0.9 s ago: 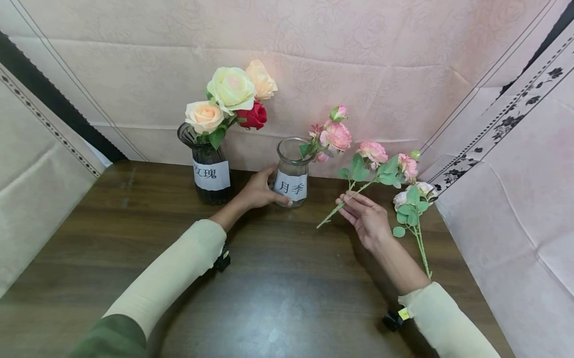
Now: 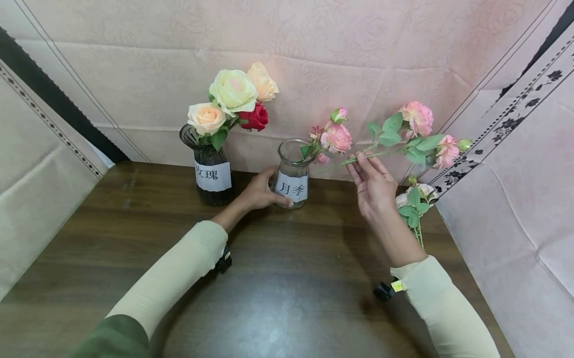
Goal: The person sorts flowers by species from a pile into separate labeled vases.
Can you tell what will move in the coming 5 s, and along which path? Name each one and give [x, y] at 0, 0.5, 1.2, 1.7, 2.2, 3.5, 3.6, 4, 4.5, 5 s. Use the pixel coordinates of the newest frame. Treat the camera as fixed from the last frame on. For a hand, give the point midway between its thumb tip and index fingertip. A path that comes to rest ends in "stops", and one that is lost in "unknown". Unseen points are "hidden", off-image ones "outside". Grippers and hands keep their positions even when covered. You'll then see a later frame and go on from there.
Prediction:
pink rose sprig with two blooms and a bud: [408, 142] [404, 134] [385, 117] [366, 126] [359, 131] [335, 144] [334, 145] [316, 144] stops
right hand: [360, 154] [350, 140] [328, 136] [314, 149] [316, 143] [307, 166] [308, 166] [308, 183] [328, 196] [348, 199]

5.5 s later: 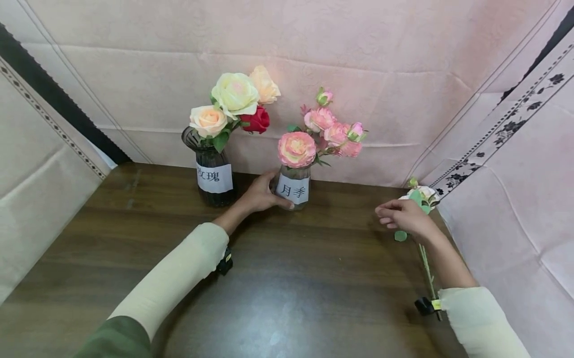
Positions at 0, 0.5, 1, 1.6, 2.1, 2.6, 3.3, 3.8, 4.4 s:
white rose sprig with a green bud: [418, 211] [418, 211] [418, 211] [412, 219] [401, 213] [399, 203] [408, 185] [417, 168] [427, 153]
right hand: [375, 210] [407, 219] [419, 238] [406, 243] [387, 228] [380, 212] [377, 190] [381, 172] [389, 150]

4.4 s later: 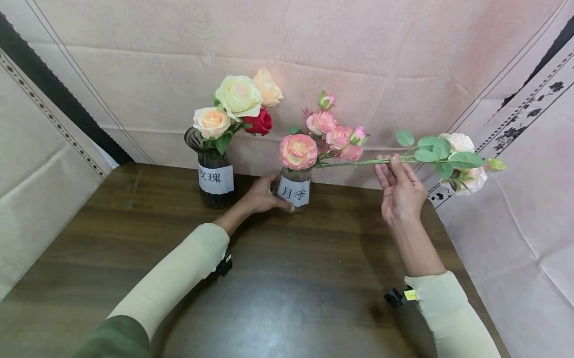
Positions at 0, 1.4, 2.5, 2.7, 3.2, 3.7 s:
white rose sprig with a green bud: [428, 157] [414, 137] [434, 132] [422, 128] [390, 125] [376, 132]
right hand: [390, 154] [361, 142] [385, 135] [375, 136] [343, 140] [328, 151]

